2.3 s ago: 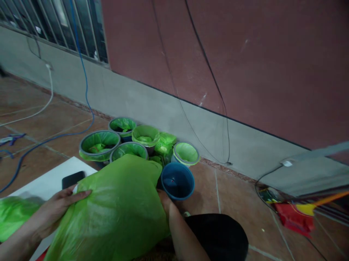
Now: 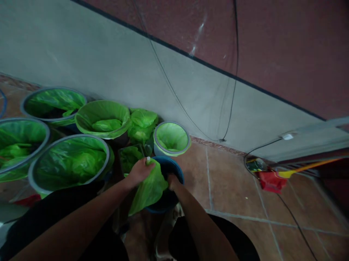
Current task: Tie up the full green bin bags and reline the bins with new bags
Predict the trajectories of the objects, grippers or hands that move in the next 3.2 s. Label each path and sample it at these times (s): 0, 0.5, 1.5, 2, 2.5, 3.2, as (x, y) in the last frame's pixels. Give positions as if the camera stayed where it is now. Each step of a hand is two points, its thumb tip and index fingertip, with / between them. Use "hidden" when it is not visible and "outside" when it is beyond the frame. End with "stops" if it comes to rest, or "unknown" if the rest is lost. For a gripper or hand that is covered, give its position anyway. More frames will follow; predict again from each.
green bin bag: (149, 187) (151, 183) (164, 184) (165, 186) (162, 195) (161, 193)
left hand: (153, 164)/(150, 167) (155, 162)/(157, 163) (155, 182)/(156, 178) (135, 173)/(136, 170) (141, 168)/(144, 167) (136, 168)/(140, 166)
right hand: (166, 184)/(164, 179) (154, 181)/(156, 174) (155, 197)/(155, 189) unknown

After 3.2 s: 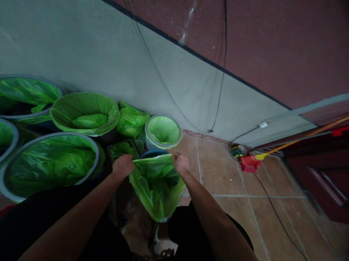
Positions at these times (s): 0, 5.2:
green bin bag: (157, 186) (158, 178)
blue plastic bin: (153, 170) (156, 183)
left hand: (130, 164)/(133, 162) (141, 172)/(140, 163)
right hand: (173, 156)/(173, 158) (175, 199)/(172, 199)

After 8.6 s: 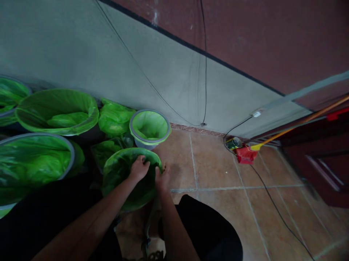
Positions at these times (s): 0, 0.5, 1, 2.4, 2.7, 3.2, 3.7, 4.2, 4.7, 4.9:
blue plastic bin: (132, 183) (132, 179) (128, 172) (121, 174) stops
right hand: (159, 168)/(165, 162) (155, 161)/(154, 157) (155, 156)/(158, 152) (142, 153)/(142, 148) (146, 154)/(144, 156) (149, 151)/(146, 151) (148, 152)/(148, 149) (143, 152)/(142, 148) (156, 157)/(155, 157) (159, 163)/(159, 162)

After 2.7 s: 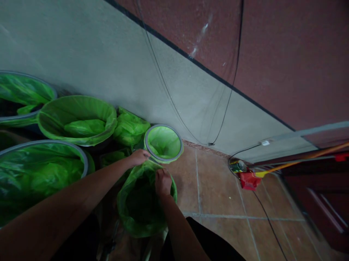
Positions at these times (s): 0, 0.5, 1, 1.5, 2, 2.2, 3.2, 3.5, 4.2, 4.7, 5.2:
green bin bag: (145, 199) (144, 200) (146, 200) (145, 201) (143, 201) (142, 199) (141, 200) (139, 199) stops
left hand: (147, 159)/(151, 159) (149, 160)/(149, 163) (146, 170)/(147, 169) (147, 176)/(144, 166) (143, 175)/(142, 170) (142, 176)/(143, 164) (141, 170)/(143, 168) (138, 172)/(140, 159) (135, 169)/(137, 168) (147, 167)/(147, 161) (142, 168)/(143, 167)
right hand: (159, 173)/(156, 174) (163, 171)/(160, 169) (161, 171)/(160, 167) (156, 170)/(155, 165) (168, 177)/(166, 177) (171, 184)/(170, 183) (165, 176)/(164, 174) unknown

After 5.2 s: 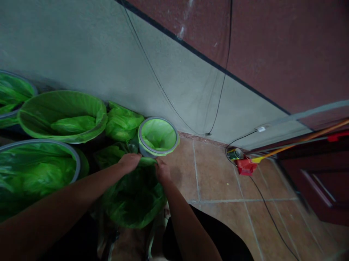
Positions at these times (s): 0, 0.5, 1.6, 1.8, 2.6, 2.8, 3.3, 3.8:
green bin bag: (135, 193) (139, 190) (142, 189) (142, 189) (139, 190) stops
left hand: (137, 162)/(138, 161) (133, 161)/(131, 152) (135, 164)/(134, 163) (139, 161)/(136, 156) (137, 160)/(136, 160) (132, 163)/(133, 162) stops

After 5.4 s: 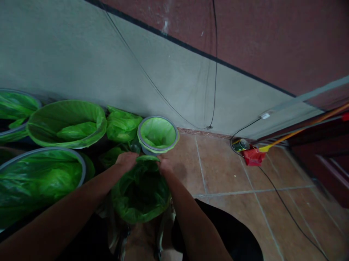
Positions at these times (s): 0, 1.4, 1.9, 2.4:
grey bin rim ring: (158, 133) (158, 134) (162, 133) (153, 179)
left hand: (136, 164)/(136, 161) (134, 146)/(128, 142) (122, 136)/(117, 135) (129, 170)/(129, 171)
right hand: (156, 163)/(155, 161) (170, 146)/(171, 150) (177, 148)/(178, 151) (179, 184)/(178, 185)

